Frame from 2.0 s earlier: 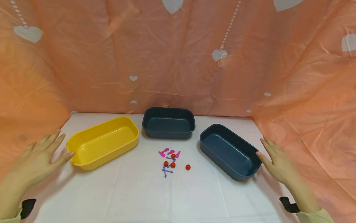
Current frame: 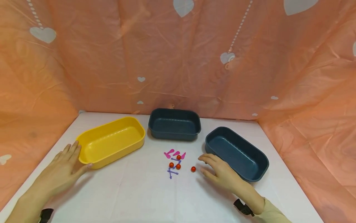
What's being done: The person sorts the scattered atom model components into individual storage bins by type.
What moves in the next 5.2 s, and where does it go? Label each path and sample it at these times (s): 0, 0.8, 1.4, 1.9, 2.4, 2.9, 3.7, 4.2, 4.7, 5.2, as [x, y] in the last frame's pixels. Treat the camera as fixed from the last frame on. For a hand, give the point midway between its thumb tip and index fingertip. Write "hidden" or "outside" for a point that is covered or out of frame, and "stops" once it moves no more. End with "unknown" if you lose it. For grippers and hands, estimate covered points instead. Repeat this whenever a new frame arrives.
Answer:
red atom ball: [193, 169] [193, 169] [193, 170] [187, 163] [167, 154] [146, 147] [123, 140] [123, 143] stops
right hand: [198, 166] [189, 172] [190, 173] [183, 166] [164, 157] [142, 149] [120, 141] [119, 142] [120, 139] [129, 135]

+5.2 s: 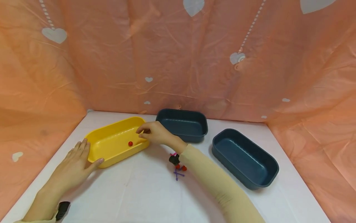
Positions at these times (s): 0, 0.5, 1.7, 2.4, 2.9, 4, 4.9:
red atom ball: [185, 159] [185, 159] [185, 159] [185, 159] [184, 159] [163, 144] [139, 136]
right hand: [136, 135] [153, 133] [183, 155] [181, 159] [181, 159] [161, 145] [137, 137]

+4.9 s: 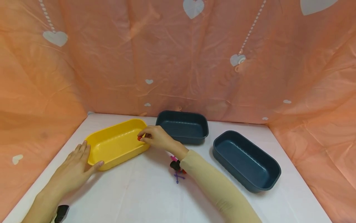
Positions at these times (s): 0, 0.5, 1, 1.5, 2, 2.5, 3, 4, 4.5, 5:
red atom ball: [139, 138] [137, 139] [136, 147] stops
right hand: [137, 139] [134, 140] [135, 140] [137, 139] [145, 138] [160, 138] [176, 146] [182, 169] stops

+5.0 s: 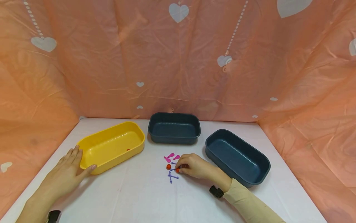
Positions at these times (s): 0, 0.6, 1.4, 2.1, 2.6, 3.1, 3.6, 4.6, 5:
red atom ball: [177, 170] [173, 159] [159, 145] [140, 137] [131, 139] [128, 140] [122, 140] [101, 142] [101, 142]
right hand: [174, 172] [171, 160] [158, 146] [139, 139] [130, 140] [127, 142] [127, 141] [144, 138] [154, 142]

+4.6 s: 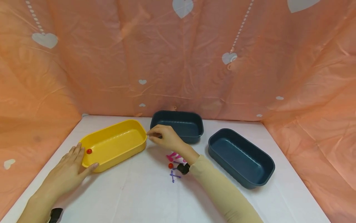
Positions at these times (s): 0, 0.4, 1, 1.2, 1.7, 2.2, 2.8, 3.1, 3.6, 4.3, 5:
red atom ball: [171, 166] [171, 166] [171, 166] [171, 166] [170, 165] [170, 165] [165, 164] [159, 160] [149, 154] [139, 144] [132, 141]
right hand: [146, 137] [156, 141] [164, 154] [165, 160] [166, 167] [166, 169] [161, 166] [156, 163] [146, 156] [135, 145] [128, 141]

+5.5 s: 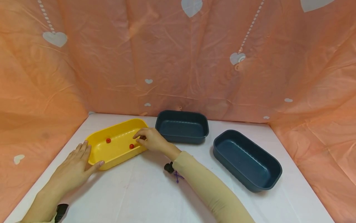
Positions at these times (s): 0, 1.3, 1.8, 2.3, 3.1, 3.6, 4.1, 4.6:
right hand: [132, 140] [146, 136] [161, 136] [178, 141] [190, 149] [189, 156] stops

